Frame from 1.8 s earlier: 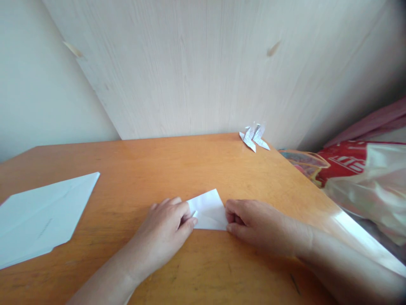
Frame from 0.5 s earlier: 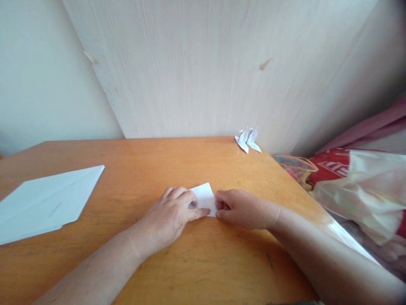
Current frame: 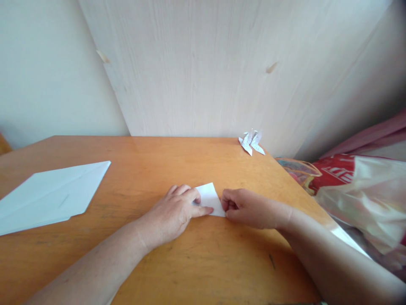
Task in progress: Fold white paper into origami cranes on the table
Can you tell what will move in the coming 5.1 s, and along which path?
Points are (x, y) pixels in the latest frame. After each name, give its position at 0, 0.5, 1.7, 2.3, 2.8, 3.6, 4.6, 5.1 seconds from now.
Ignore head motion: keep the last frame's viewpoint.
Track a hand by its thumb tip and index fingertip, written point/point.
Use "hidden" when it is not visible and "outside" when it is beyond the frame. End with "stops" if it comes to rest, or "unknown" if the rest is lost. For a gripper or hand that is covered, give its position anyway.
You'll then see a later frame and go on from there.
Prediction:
small partly folded white origami paper: (208, 199) (205, 197) (199, 201) (197, 200) (198, 200) (200, 201) (200, 203) (200, 204)
left hand: (199, 212)/(215, 212) (198, 212)/(215, 214) (189, 204)/(206, 198) (186, 206)/(198, 195) (184, 205)/(197, 196) (190, 203)/(196, 201) (189, 207)/(197, 206) (187, 209)/(196, 195)
right hand: (232, 212)/(227, 211) (217, 211)/(214, 213) (206, 214)/(210, 212) (201, 215)/(210, 216) (201, 213)/(209, 215) (198, 212)/(209, 214) (191, 212)/(207, 214) (193, 209)/(208, 213)

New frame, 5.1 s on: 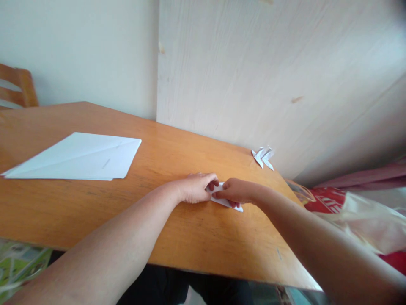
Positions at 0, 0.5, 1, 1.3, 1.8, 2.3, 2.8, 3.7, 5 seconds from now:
left hand: (210, 197)/(217, 188) (208, 196)/(218, 197) (214, 194)/(216, 196) (212, 196)/(219, 199) (213, 197)/(219, 201) (212, 198)/(221, 198) (213, 198)/(220, 195) stops
right hand: (215, 198)/(227, 205) (220, 193)/(227, 203) (220, 200)/(229, 203) (220, 199)/(229, 203) (229, 200)/(232, 204) (220, 203)/(228, 206) (220, 204)/(227, 205) (233, 208)/(243, 212) (241, 211)/(249, 214)

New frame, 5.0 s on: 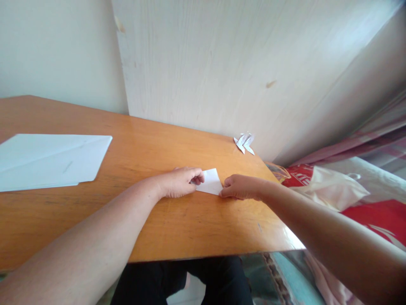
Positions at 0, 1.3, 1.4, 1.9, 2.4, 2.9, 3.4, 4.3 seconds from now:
small partly folded white origami paper: (211, 182) (210, 182) (209, 182) (202, 187) (204, 188) (206, 192) (207, 195) (198, 200)
left hand: (194, 188)/(201, 185) (192, 188)/(200, 190) (192, 185)/(199, 190) (193, 177)/(199, 179) (197, 183)/(203, 181) (197, 187)/(208, 179) (188, 177)/(191, 172) (182, 198)/(183, 197)
right hand: (225, 197)/(232, 198) (223, 173)/(222, 172) (219, 172)/(214, 165) (219, 186)/(217, 190) (220, 191)/(220, 196) (219, 184)/(215, 185) (214, 187)/(206, 179) (202, 196)/(195, 200)

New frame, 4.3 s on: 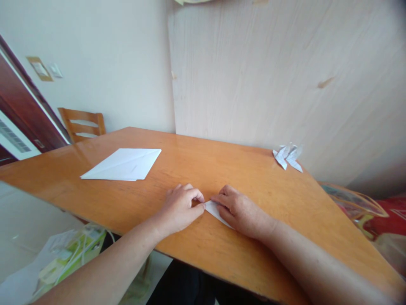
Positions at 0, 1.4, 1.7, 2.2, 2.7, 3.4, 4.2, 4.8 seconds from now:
small partly folded white origami paper: (216, 211) (215, 211) (212, 209) (211, 207) (212, 209) (216, 207) (219, 209) (227, 208)
left hand: (201, 205)/(203, 204) (200, 207)/(201, 211) (199, 208)/(200, 212) (197, 203)/(206, 205) (199, 210)/(210, 211) (200, 210)/(206, 213) (212, 198)/(208, 203) (208, 203)/(212, 205)
right hand: (219, 207)/(213, 210) (221, 210)/(219, 214) (217, 213)/(217, 215) (215, 214)/(217, 216) (216, 214)/(217, 216) (215, 212)/(220, 212) (228, 211)/(226, 214) (243, 204)/(234, 205)

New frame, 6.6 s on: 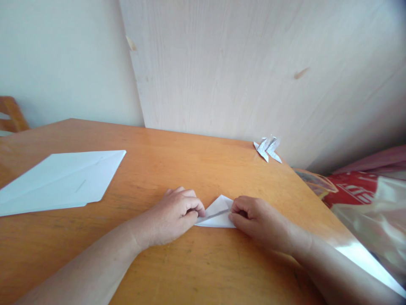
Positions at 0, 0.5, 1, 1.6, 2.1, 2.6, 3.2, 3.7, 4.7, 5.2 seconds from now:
left hand: (198, 212)/(204, 220) (201, 222)/(203, 221) (202, 217)/(202, 220) (201, 220)/(203, 220) (201, 218)/(219, 215) (199, 219)/(222, 223) (202, 220)/(222, 224) (200, 220)/(224, 223) (200, 211)/(212, 213) (203, 215)/(206, 221)
right hand: (235, 215)/(237, 223) (236, 216)/(237, 224) (234, 215)/(236, 223) (235, 215)/(229, 209) (233, 215)/(233, 221) (237, 212)/(229, 215) (236, 218)/(243, 220) (234, 248)/(218, 215) (236, 301)/(221, 215) outside/(221, 215)

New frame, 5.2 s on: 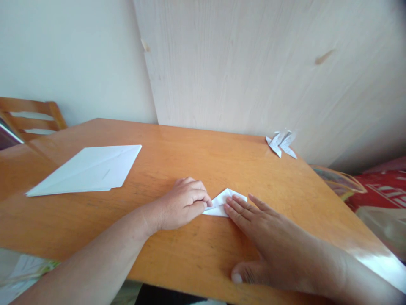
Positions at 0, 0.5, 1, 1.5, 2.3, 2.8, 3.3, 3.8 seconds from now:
left hand: (209, 204)/(212, 210) (220, 207)/(210, 208) (225, 211)/(211, 207) (219, 208)/(211, 206) (217, 207)/(211, 207) (218, 208)/(212, 207) (217, 207)/(211, 207) (212, 209)/(211, 208)

